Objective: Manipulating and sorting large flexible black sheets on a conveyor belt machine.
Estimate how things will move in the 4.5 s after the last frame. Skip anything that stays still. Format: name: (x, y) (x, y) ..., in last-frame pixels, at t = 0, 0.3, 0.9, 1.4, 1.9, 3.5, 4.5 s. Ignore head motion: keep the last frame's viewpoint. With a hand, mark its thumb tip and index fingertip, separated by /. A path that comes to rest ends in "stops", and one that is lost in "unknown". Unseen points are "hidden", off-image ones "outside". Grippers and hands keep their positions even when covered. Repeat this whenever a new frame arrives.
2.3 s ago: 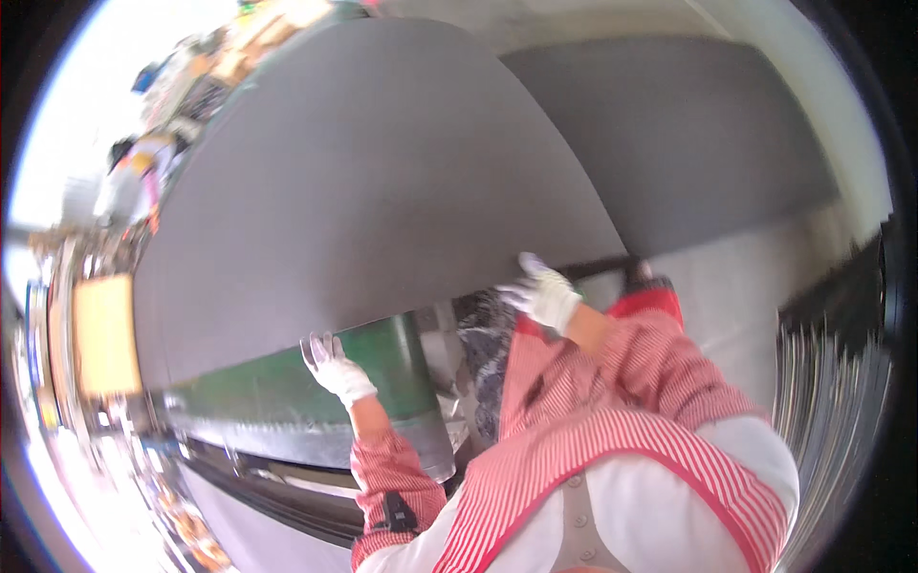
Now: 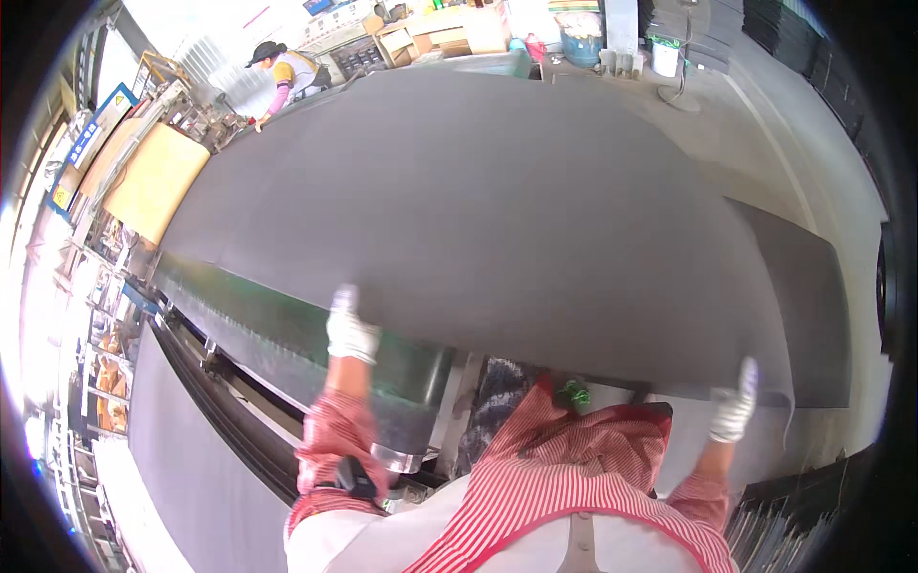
large black flexible sheet: (509, 222) (453, 226) (404, 204) (388, 197) (226, 195) stops
large black flexible sheet: (808, 301) (808, 301) (808, 301) (808, 301) (808, 301) (773, 233) (465, 198)
left hand: (343, 287)/(355, 280) (458, 314)/(471, 310) (370, 290)/(381, 286) (374, 273)/(384, 269) (423, 324)/(412, 310) (731, 247)/(726, 235) (417, 287)/(426, 284)
right hand: (739, 372)/(744, 357) (651, 341)/(615, 319) (586, 321)/(586, 318) (605, 337)/(578, 333) (545, 334)/(528, 340) (772, 267)/(752, 260) (711, 342)/(680, 307)

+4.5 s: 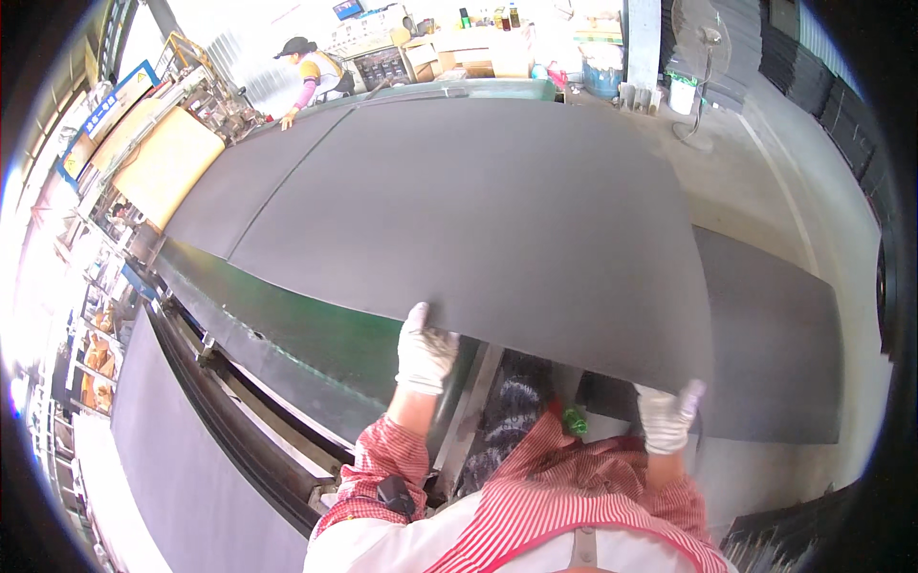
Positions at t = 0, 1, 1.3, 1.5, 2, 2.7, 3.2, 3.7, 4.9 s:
large black flexible sheet: (480, 222) (484, 227) (255, 181) stops
large black flexible sheet: (772, 337) (772, 337) (772, 337) (772, 337) (677, 338) (773, 306) (568, 302) (492, 276) (477, 238)
left hand: (422, 304)/(430, 302) (397, 312)/(404, 309) (471, 393)/(470, 370) (512, 451)/(512, 424) (510, 454)/(509, 422) (752, 312)/(743, 307) (274, 281)/(288, 274) (455, 355)/(463, 350) (414, 317)/(418, 314)
right hand: (706, 386)/(680, 348) (676, 384)/(663, 380) (577, 393)/(563, 385) (590, 417)/(583, 415) (609, 439)/(592, 445) (776, 347)/(761, 338) (781, 465)/(773, 454) (684, 413)/(670, 391) (628, 378)/(647, 361)

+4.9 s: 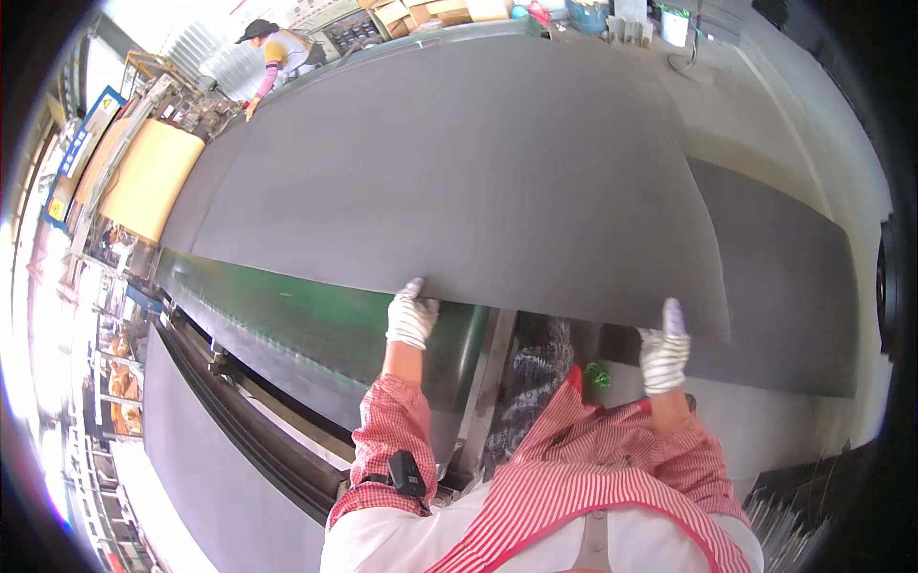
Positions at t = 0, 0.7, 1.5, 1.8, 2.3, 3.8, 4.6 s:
large black flexible sheet: (459, 179) (243, 176) (243, 176) (243, 176) (243, 176) (243, 176) hidden
large black flexible sheet: (782, 279) (782, 279) (735, 213) (816, 207) (619, 248) (452, 183) (167, 231)
left hand: (416, 277)/(420, 272) (541, 404)/(533, 370) (581, 384)/(573, 343) (764, 250)/(756, 242) (261, 249)/(269, 241) (402, 278)/(408, 274) (560, 412)/(556, 378)
right hand: (651, 319)/(670, 299) (635, 371)/(628, 379) (680, 342)/(671, 344) (785, 277)/(772, 271) (813, 414)/(818, 403) (680, 334)/(663, 329) (649, 376)/(637, 386)

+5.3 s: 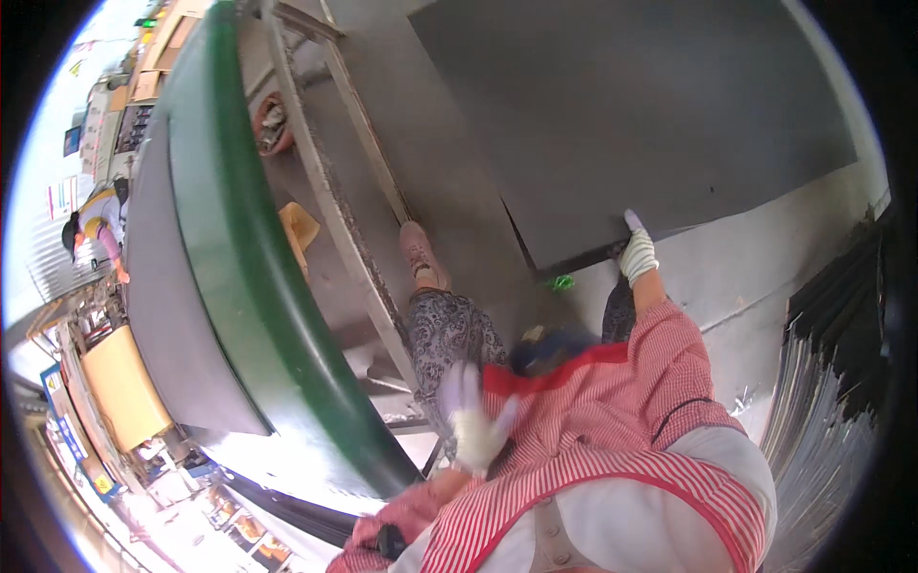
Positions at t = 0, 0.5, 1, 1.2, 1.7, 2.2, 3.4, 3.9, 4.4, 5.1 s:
large black flexible sheet: (631, 115) outside (247, 393) (245, 381) (234, 344) (263, 278) (126, 444) stops
large black flexible sheet: hidden outside outside outside outside outside (572, 161) hidden hidden (240, 469)
left hand: (513, 398)/(475, 368) (223, 507)/(183, 478) (252, 485)/(250, 463) (295, 460)/(295, 444) (262, 436)/(263, 415) (298, 426)/(283, 417) (528, 330)/(523, 322) (582, 234)/(565, 190) (166, 490)/(161, 469) (287, 467)/(298, 454)
right hand: (628, 208)/(621, 217) (878, 343)/(860, 268) (589, 440)/(588, 432) (439, 513)/(436, 479) (500, 469)/(481, 422) (556, 324)/(527, 314) (598, 291)/(580, 294) (693, 200)/(675, 190) (826, 252)/(813, 238) (610, 476)/(613, 410)

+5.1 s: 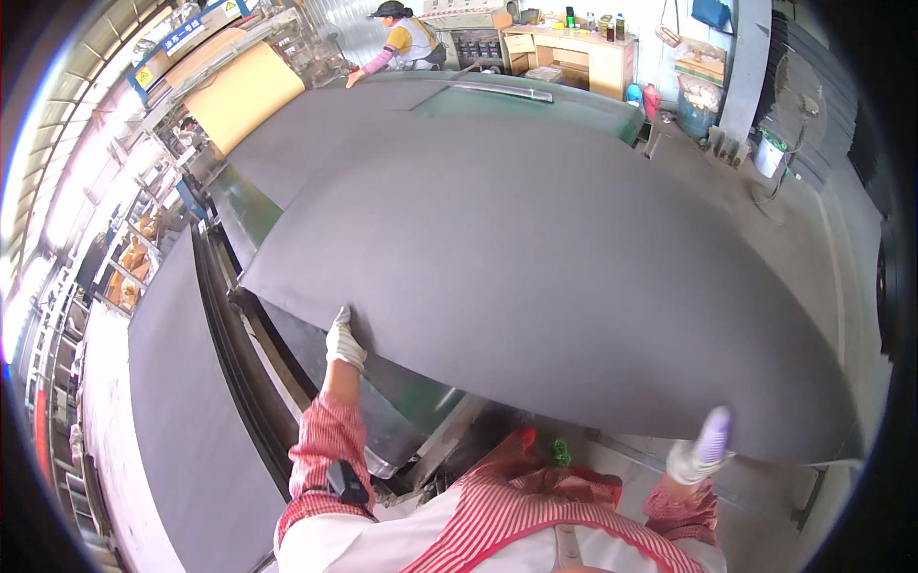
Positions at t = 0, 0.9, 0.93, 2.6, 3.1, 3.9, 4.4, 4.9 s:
large black flexible sheet: (516, 272) (512, 230) (514, 233) (288, 145) stops
large black flexible sheet: (186, 401) (186, 401) (186, 401) (186, 401) (186, 401) (330, 379) (383, 287) (445, 261)
round plastic-wrapped bundle: hidden hidden hidden (425, 570) (426, 568) (389, 572) outside outside
left hand: (345, 305)/(352, 312) (364, 280)/(363, 297) (361, 278)/(358, 295) (456, 564)/outside (448, 564)/outside outside (382, 451)/(388, 450) (404, 404)/(409, 400)
right hand: (713, 403)/(724, 379) (697, 459)/(691, 446) (704, 459)/(697, 447) (318, 503)/(326, 478) (271, 498)/(291, 503) (587, 131)/(591, 140) (554, 245)/(556, 249) (662, 257)/(656, 263)

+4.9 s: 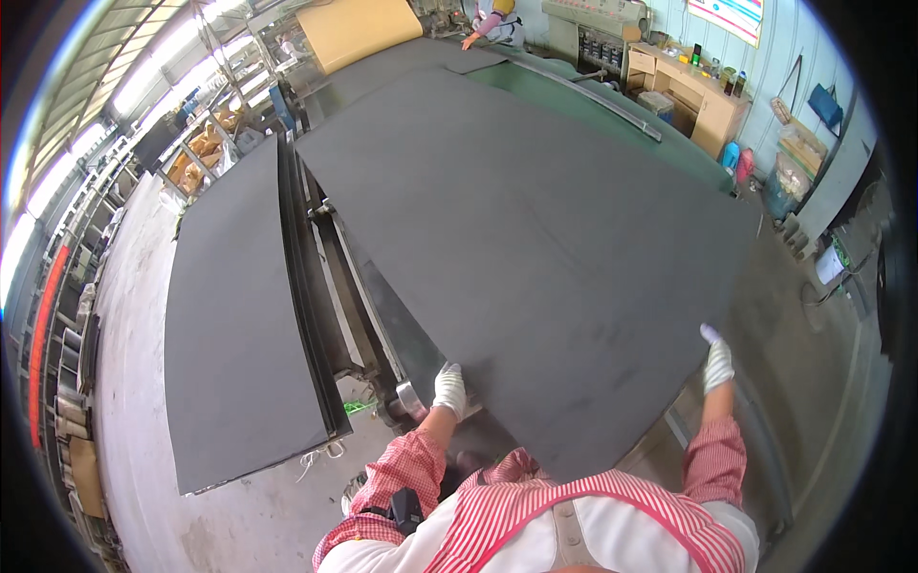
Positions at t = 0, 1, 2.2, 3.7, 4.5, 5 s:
large black flexible sheet: (531, 251) (556, 189) (411, 92) (411, 92) (411, 92) hidden
large black flexible sheet: (237, 315) (237, 315) (226, 316) (636, 258) (554, 207) (531, 196)
left hand: (460, 362)/(463, 359) (331, 429)/(330, 434) (260, 499)/(275, 509) (587, 396)/(589, 398) (439, 351)/(424, 347) (314, 441)/(318, 445)
right hand: (705, 323)/(698, 324) (700, 267)/(693, 275) (448, 275)/(461, 273) (832, 362)/(813, 356) (726, 294)/(713, 299) (666, 295)/(668, 316)

